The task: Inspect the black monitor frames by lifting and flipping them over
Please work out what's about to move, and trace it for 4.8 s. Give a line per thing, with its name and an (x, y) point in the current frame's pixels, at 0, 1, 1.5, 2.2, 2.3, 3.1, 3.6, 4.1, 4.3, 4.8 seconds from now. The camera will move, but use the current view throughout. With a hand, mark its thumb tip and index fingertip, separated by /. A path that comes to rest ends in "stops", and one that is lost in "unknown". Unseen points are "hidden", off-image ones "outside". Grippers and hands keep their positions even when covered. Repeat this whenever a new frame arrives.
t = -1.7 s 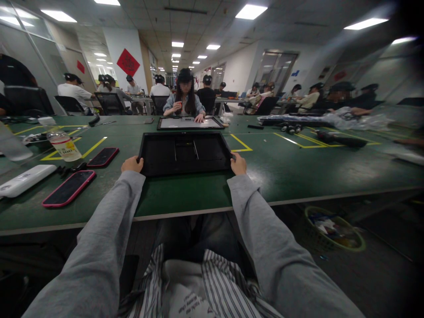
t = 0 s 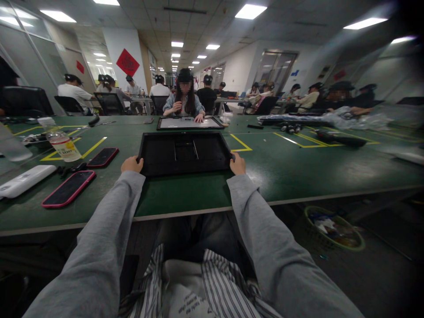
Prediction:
black monitor bezel frame: (185, 153) (184, 144) (186, 152) (186, 153) (185, 153) (190, 153) (201, 150) (183, 154) (182, 154) (181, 144)
black monitor back cover: (185, 154) (185, 154) (185, 154) (185, 154) (185, 154) (191, 154) (201, 151) (183, 155) stops
left hand: (143, 159)/(139, 159) (139, 154)/(138, 152) (143, 159)/(139, 159) (142, 160)/(137, 158) (142, 160)/(137, 158) (153, 159)/(147, 161) (167, 158)/(165, 161) (137, 160)/(132, 161) (139, 161)/(133, 159) (135, 156)/(133, 151)

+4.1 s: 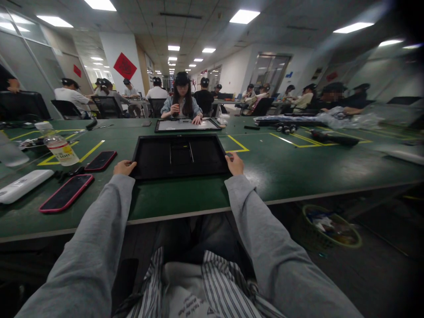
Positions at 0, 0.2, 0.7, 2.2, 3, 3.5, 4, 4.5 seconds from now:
black monitor bezel frame: (181, 156) (181, 156) (179, 146) (181, 156) (182, 156) (181, 156) (181, 138) (182, 156)
left hand: (136, 163)/(131, 164) (138, 164)/(131, 162) (133, 159)/(131, 154) (139, 165)/(135, 163) (137, 163)/(133, 160) (137, 164)/(135, 161) (132, 155)/(127, 144) (139, 164)/(138, 162)
right hand: (227, 157)/(229, 153) (226, 161)/(227, 154) (228, 156)/(228, 149) (228, 160)/(227, 153) (228, 160)/(227, 154) (228, 160)/(227, 153) (234, 151)/(237, 140) (229, 159)/(228, 152)

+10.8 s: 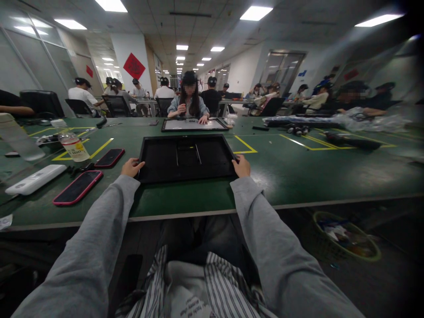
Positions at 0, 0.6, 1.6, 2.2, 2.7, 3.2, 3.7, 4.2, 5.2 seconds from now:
black monitor bezel frame: (187, 158) (187, 144) (186, 158) (187, 158) (187, 158) (188, 158) (188, 158) (190, 139) (188, 155)
right hand: (234, 161)/(236, 156) (241, 154)/(241, 143) (235, 160)/(233, 153) (234, 160)/(234, 154) (234, 161)/(235, 154) (235, 161)/(235, 154) (235, 161)/(234, 154) (245, 151)/(247, 140) (237, 159)/(237, 151)

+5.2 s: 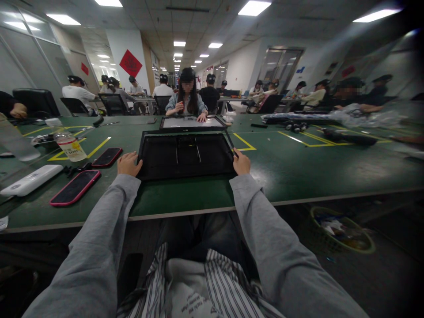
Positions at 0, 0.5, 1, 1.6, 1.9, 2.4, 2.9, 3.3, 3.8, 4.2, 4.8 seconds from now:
black monitor bezel frame: (187, 154) (186, 156) (187, 156) (188, 156) (188, 156) (187, 155) (187, 155) (187, 155) (186, 154) (186, 134) (187, 156)
left hand: (141, 161)/(140, 156) (142, 163)/(139, 159) (143, 162)/(143, 158) (144, 162)/(144, 158) (143, 161)/(144, 158) (143, 161)/(142, 157) (142, 160)/(142, 156) (143, 160)/(142, 158) (142, 160)/(142, 160) (136, 152)/(134, 145) (142, 160)/(143, 159)
right hand: (235, 157)/(236, 149) (234, 159)/(233, 151) (234, 159)/(234, 151) (235, 158)/(234, 151) (235, 159)/(234, 151) (235, 159)/(234, 152) (234, 159)/(234, 152) (234, 159)/(234, 151) (234, 158)/(233, 151) (242, 150)/(245, 137) (235, 158)/(234, 150)

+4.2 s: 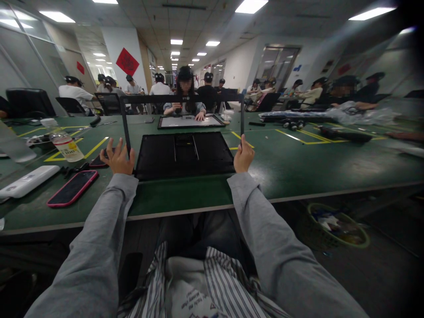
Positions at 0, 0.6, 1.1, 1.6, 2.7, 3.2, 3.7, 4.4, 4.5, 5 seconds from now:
black monitor bezel frame: (184, 133) (185, 155) (185, 153) (184, 154) (185, 155) (185, 155) (185, 155) (183, 148) stops
black monitor back cover: (185, 155) (185, 155) (185, 155) (185, 155) (185, 155) (185, 155) (185, 155) (183, 149) stops
left hand: (134, 152)/(132, 145) (140, 160)/(141, 159) (139, 159)/(138, 160) (141, 160)/(136, 160) (141, 160)/(136, 160) (140, 163)/(134, 158) (145, 174)/(140, 165) (156, 170)/(158, 166) (158, 165)/(159, 162) (159, 158)/(156, 165)
right hand: (240, 148)/(242, 136) (233, 156)/(232, 149) (232, 156)/(231, 149) (231, 156)/(231, 150) (231, 156)/(230, 150) (232, 156)/(231, 151) (227, 165)/(228, 157) (216, 164)/(214, 161) (213, 160)/(212, 157) (214, 152)/(215, 159)

